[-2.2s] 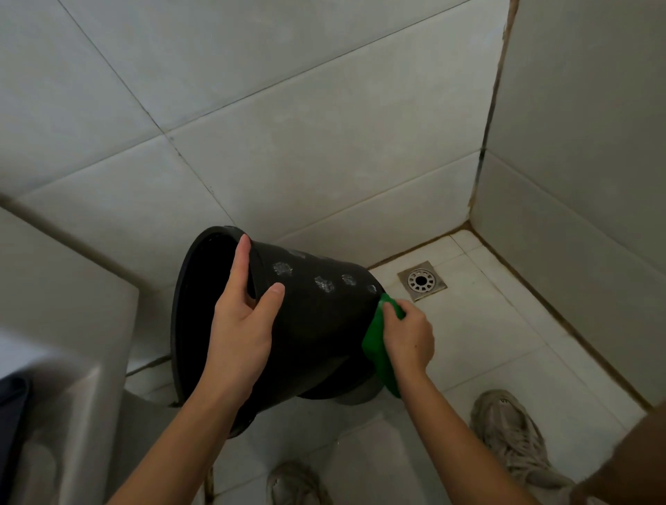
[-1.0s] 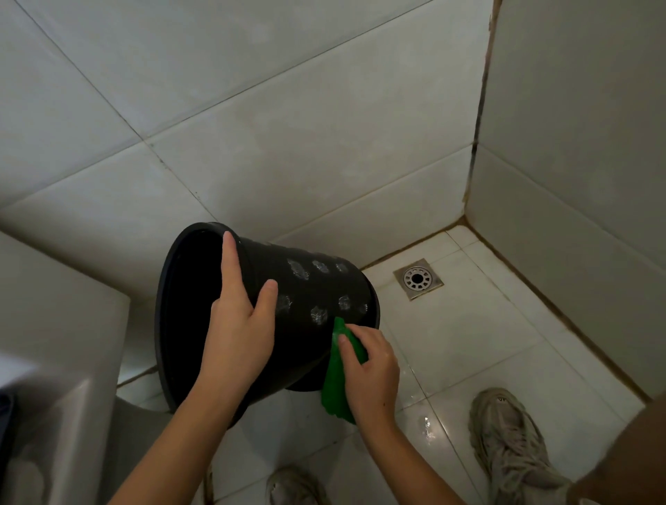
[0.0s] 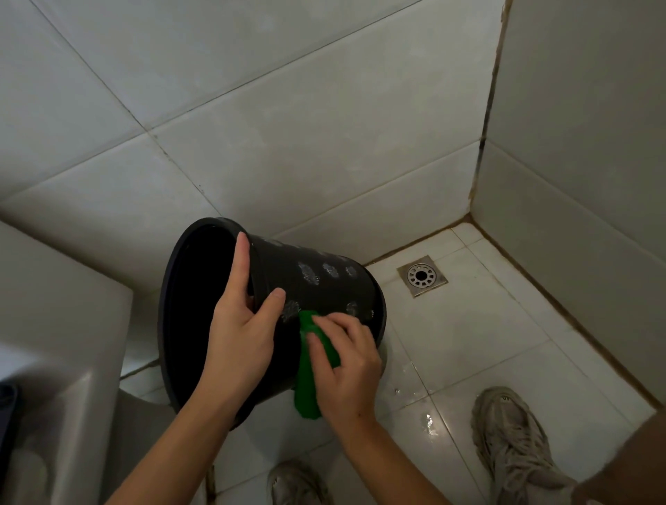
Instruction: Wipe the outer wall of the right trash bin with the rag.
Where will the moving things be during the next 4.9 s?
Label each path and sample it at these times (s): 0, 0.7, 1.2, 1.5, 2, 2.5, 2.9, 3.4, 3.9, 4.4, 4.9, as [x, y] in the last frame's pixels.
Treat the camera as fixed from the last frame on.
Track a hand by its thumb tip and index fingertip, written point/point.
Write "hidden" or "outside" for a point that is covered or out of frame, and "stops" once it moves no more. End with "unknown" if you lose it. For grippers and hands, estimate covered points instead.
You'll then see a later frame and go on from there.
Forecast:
black trash bin with white smudges: [268, 314] [267, 321] [261, 323] [264, 324] [271, 326] stops
green rag: [308, 363] [296, 333] [287, 338] [291, 332] [358, 336] [339, 341] [341, 335] [294, 366] [341, 346] [371, 331] [380, 327]
left hand: [280, 288]/[242, 230] [256, 284]/[214, 229] [248, 284]/[204, 231] [245, 286]/[200, 231] [255, 293]/[207, 237] [242, 290]/[194, 235] [247, 303]/[202, 242] [253, 301]/[209, 240] [237, 297]/[193, 237] [243, 297]/[196, 237] [256, 304]/[209, 238]
right hand: [315, 330]/[315, 315] [292, 290]/[294, 277] [278, 297]/[279, 281] [280, 290]/[282, 277] [358, 309]/[363, 295] [336, 306]/[339, 294] [337, 300]/[340, 285] [283, 324]/[284, 306] [342, 314]/[346, 300] [372, 301]/[376, 290] [386, 293]/[391, 285]

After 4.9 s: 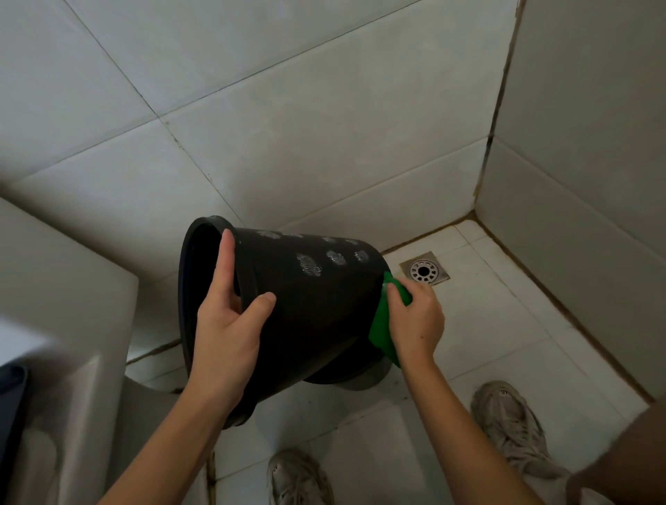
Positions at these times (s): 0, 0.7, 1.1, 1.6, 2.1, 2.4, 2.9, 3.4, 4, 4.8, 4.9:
black trash bin with white smudges: [281, 312] [281, 297] [282, 302] [283, 303] [279, 307] stops
green rag: [384, 319] [382, 326] [382, 332] [382, 332] [370, 333] [337, 337] [319, 328] [307, 339] [315, 328] [344, 313] [355, 311]
left hand: [267, 291]/[222, 224] [272, 307]/[228, 237] [273, 312]/[268, 269] [276, 266]/[255, 230] [263, 303]/[225, 237] [264, 304]/[239, 236] [271, 307]/[235, 232] [273, 316]/[243, 238] [273, 313]/[250, 239] [280, 314]/[253, 238] [286, 313]/[260, 236]
right hand: [391, 285]/[395, 277] [386, 294]/[391, 285] [385, 301]/[390, 292] [385, 302]/[391, 292] [374, 304]/[381, 291] [337, 303]/[338, 288] [317, 291]/[319, 276] [306, 302]/[310, 287] [313, 288]/[317, 275] [342, 278]/[345, 268] [356, 275]/[359, 266]

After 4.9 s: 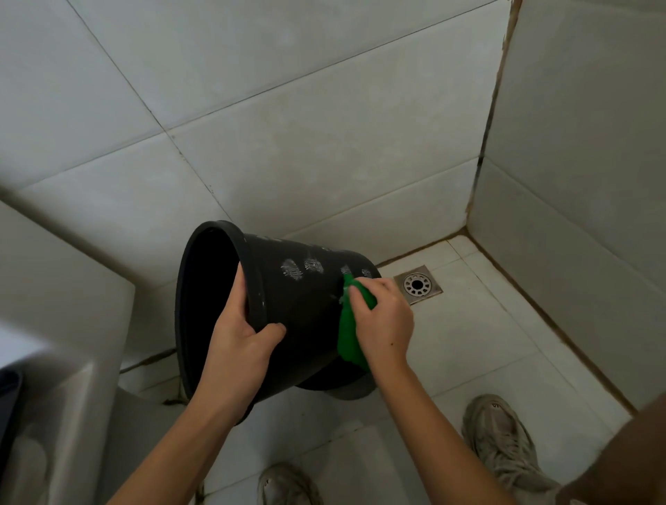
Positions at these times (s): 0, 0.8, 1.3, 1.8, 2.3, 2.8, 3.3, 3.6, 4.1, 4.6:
green rag: [351, 321] [349, 328] [380, 328] [380, 330] [379, 340] [390, 346] [374, 349] [348, 346] [345, 335] [354, 323]
left hand: [284, 322]/[261, 246] [285, 329]/[266, 250] [279, 331]/[266, 255] [289, 334]/[276, 253] [285, 327]/[267, 250] [282, 344]/[292, 306] [287, 312]/[278, 275] [292, 263]/[300, 256] [289, 262]/[300, 257] [283, 260]/[296, 256]
right hand: [353, 286]/[355, 277] [345, 295]/[348, 284] [382, 298]/[385, 290] [382, 296]/[384, 289] [377, 307]/[379, 298] [389, 314]/[392, 304] [379, 318]/[379, 307] [360, 318]/[362, 307] [365, 308]/[360, 307] [337, 328]/[354, 295]

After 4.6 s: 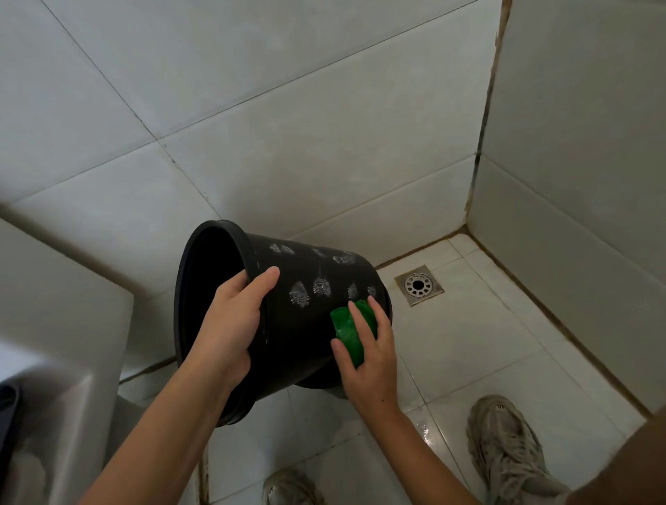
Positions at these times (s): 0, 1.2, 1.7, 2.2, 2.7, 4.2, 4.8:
green rag: [352, 329] [353, 327] [311, 307] [311, 304] [289, 338] [315, 318] [297, 351]
left hand: [276, 268]/[290, 264] [268, 306]/[264, 271] [270, 304]/[243, 243] [287, 331]/[297, 282] [271, 327]/[280, 281] [279, 338]/[283, 284] [271, 341]/[275, 294]
right hand: [334, 335]/[351, 300] [353, 311]/[364, 285] [294, 297]/[304, 270] [306, 292]/[307, 271] [277, 322]/[288, 313] [313, 289]/[317, 287] [293, 328]/[300, 320]

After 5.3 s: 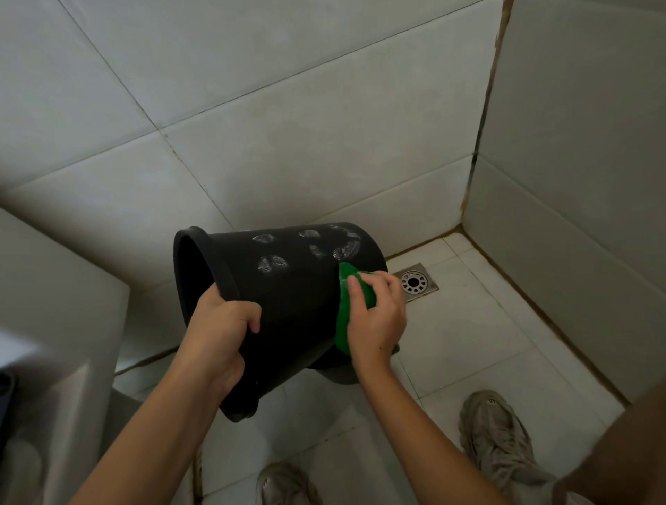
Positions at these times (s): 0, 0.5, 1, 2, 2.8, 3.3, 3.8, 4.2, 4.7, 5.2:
green rag: [350, 305] [334, 325] [364, 309] [354, 319] [362, 281] [337, 306] [340, 297] [346, 309] [330, 274] [403, 258]
left hand: [262, 328]/[267, 283] [259, 331]/[262, 288] [258, 337]/[266, 293] [283, 329]/[291, 284] [357, 352]/[361, 266] [306, 313]/[308, 252] [321, 311]/[321, 243] [329, 329]/[333, 279] [362, 317]/[332, 287] [265, 276]/[238, 223]
right hand: [352, 279]/[357, 278] [335, 300]/[340, 294] [368, 286]/[374, 283] [366, 293]/[369, 295] [367, 220]/[363, 219] [344, 257]/[356, 212] [327, 312]/[327, 241] [380, 290]/[323, 249] [295, 308]/[334, 213] [399, 227]/[403, 211]

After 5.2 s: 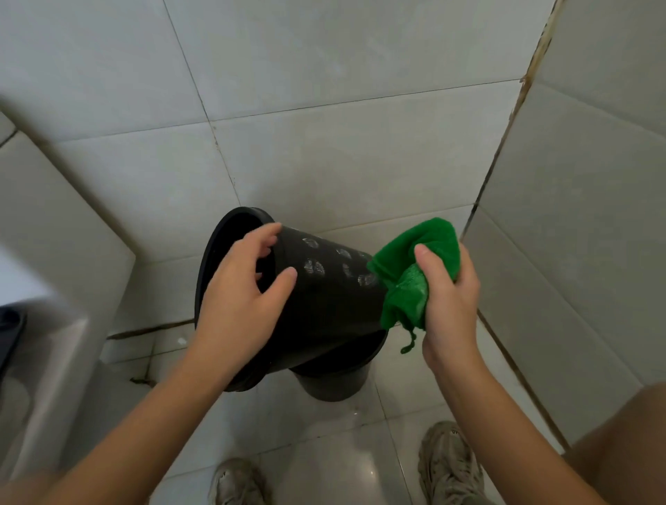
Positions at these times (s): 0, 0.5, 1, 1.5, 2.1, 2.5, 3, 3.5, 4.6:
green rag: [412, 275] [380, 285] [399, 305] [342, 314] [314, 332] [319, 329] [334, 321] [358, 317] [357, 331]
left hand: [295, 266]/[281, 217] [296, 267]/[287, 203] [318, 312]/[301, 239] [311, 297]/[278, 220] [298, 299]/[266, 219] [298, 298]/[265, 218] [300, 301]/[265, 220] [299, 300]/[266, 219] [284, 300]/[255, 218]
right hand: [414, 248]/[420, 236] [373, 266]/[391, 241] [395, 286]/[408, 267] [339, 291]/[348, 279] [314, 307]/[322, 291] [314, 306]/[320, 282] [335, 296]/[342, 277] [365, 289]/[374, 274] [357, 309]/[361, 293]

